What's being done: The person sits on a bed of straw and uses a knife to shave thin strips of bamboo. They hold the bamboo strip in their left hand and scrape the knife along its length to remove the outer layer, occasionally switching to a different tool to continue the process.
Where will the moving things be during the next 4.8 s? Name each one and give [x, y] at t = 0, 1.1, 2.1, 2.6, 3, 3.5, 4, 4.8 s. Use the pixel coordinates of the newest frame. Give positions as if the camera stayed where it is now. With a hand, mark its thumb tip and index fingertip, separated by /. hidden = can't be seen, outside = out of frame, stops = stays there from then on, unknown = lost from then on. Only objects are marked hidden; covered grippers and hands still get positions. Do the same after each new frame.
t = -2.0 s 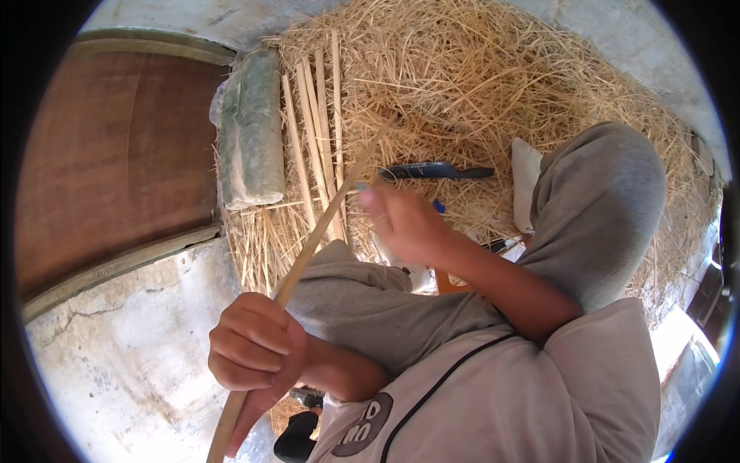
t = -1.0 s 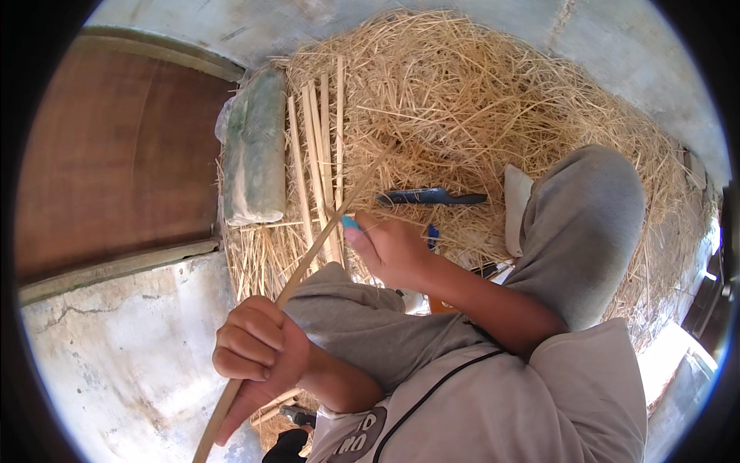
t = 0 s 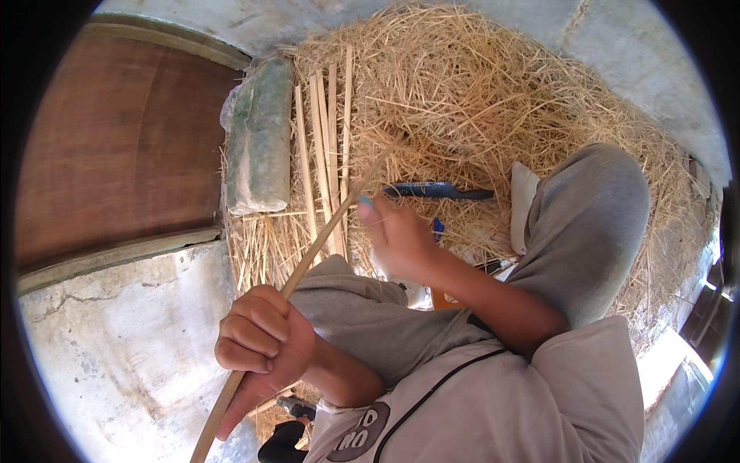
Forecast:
small knife with turquoise handle: [364, 200] [345, 221] [363, 210] [371, 206] [374, 190] [343, 216] [386, 171] [364, 187]
left hand: [224, 437]/[261, 365] [222, 434]/[256, 360] [233, 437]/[270, 359] [220, 435]/[255, 362] [212, 431]/[248, 360] [214, 432]/[247, 361] [216, 432]/[252, 360] [204, 419]/[239, 352]
right hand: [360, 212]/[373, 224] [349, 227]/[360, 226] [370, 209]/[384, 227] [379, 204]/[396, 212] [373, 202]/[383, 214] [355, 217]/[371, 228] [383, 183]/[396, 209] [358, 196]/[378, 222]

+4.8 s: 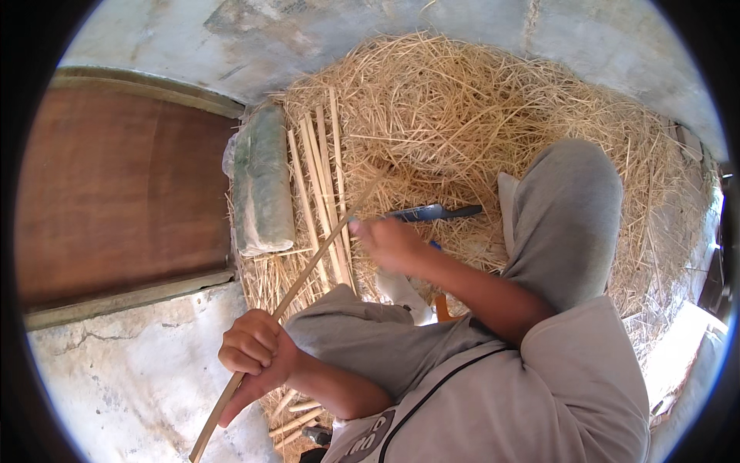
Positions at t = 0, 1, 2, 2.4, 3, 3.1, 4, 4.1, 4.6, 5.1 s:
small knife with turquoise handle: [354, 221] [346, 233] [325, 249] [340, 232] [329, 248] [326, 248] [324, 253] [333, 237] [336, 230] [341, 225]
left hand: [223, 426]/[253, 369] [223, 429]/[254, 368] [212, 421]/[244, 366] [209, 414]/[245, 364] stops
right hand: [349, 229]/[371, 251] [338, 244]/[359, 260] [327, 257]/[347, 266] [340, 242]/[359, 254] [331, 256]/[351, 266] [328, 257]/[348, 264] [328, 259]/[348, 270] [330, 252]/[350, 262] [333, 246]/[354, 262] [339, 236]/[359, 251]

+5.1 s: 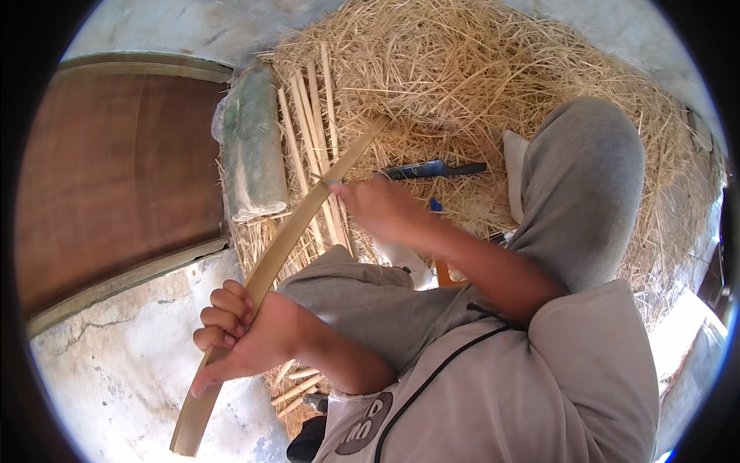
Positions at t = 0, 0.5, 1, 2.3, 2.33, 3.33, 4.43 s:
long flat bamboo strip: [277, 249] [284, 247] [286, 246] [305, 251] [301, 250] [310, 251] [324, 258]
small knife with turquoise handle: [333, 183] [347, 170] [385, 173] [370, 185] [366, 186] [370, 187] [383, 169]
left hand: [193, 397]/[228, 343] [200, 405]/[233, 344] [209, 418]/[238, 350] [241, 441]/[268, 366] [242, 442]/[268, 366] [249, 445]/[274, 375] [289, 452]/[310, 382]
right hand: [330, 195]/[354, 211] [345, 180]/[369, 199] [390, 170]/[399, 196] [372, 203]/[386, 202] [373, 202]/[387, 202] [383, 201]/[396, 201] [403, 188]/[405, 186]

